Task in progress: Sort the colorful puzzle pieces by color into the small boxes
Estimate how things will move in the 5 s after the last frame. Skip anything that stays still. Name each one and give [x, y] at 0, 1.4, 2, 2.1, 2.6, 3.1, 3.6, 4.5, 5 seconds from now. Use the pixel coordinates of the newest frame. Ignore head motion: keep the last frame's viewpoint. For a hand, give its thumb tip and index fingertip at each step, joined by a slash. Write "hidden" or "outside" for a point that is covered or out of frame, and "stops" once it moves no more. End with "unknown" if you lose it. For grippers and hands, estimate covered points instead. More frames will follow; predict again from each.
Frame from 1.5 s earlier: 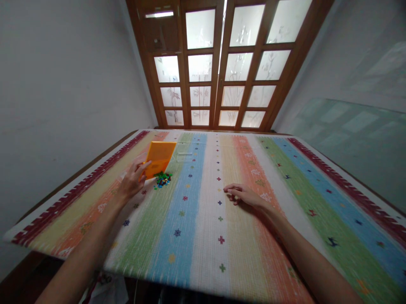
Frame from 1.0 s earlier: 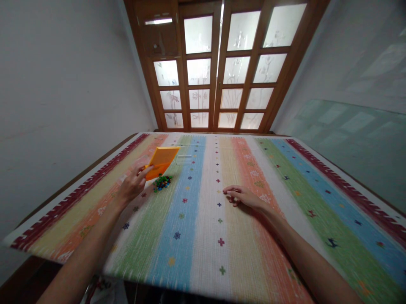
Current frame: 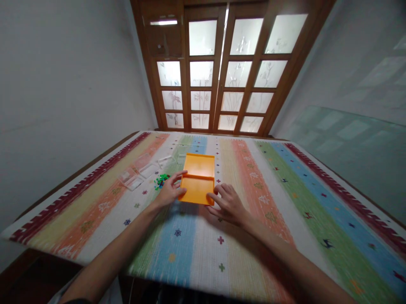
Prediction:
orange hinged plastic box: [198, 178] [209, 161] stops
pile of small colorful puzzle pieces: [161, 181] [168, 178] [169, 179] [169, 180] [171, 179] [166, 176] [170, 180] stops
left hand: [186, 189]/[186, 172] [174, 181]/[172, 171] [173, 181]/[173, 177] [172, 181]/[174, 179] [177, 180]/[178, 177] [172, 176]/[171, 172] [177, 184]/[174, 174] [168, 174]/[171, 172] [178, 182]/[175, 176]
right hand: [208, 202]/[207, 198] [211, 172]/[210, 173] [209, 169]/[210, 170] [208, 169]/[210, 170] [224, 187]/[223, 187] [245, 193]/[244, 191] [244, 194]/[242, 192] [243, 195]/[241, 194] [242, 195]/[241, 196]

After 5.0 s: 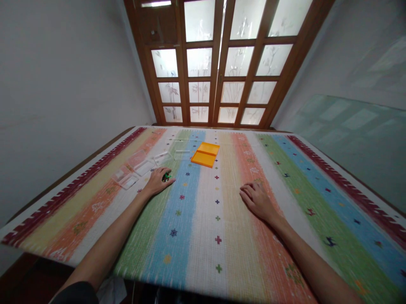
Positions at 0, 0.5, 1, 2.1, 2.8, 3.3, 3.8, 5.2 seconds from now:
left hand: [174, 179]/[172, 173] [169, 174]/[169, 173] [173, 177]/[171, 169] [173, 176]/[169, 169] [174, 176]/[175, 172] [175, 177]/[175, 170] [146, 164]/[141, 176] [204, 196]/[207, 189]

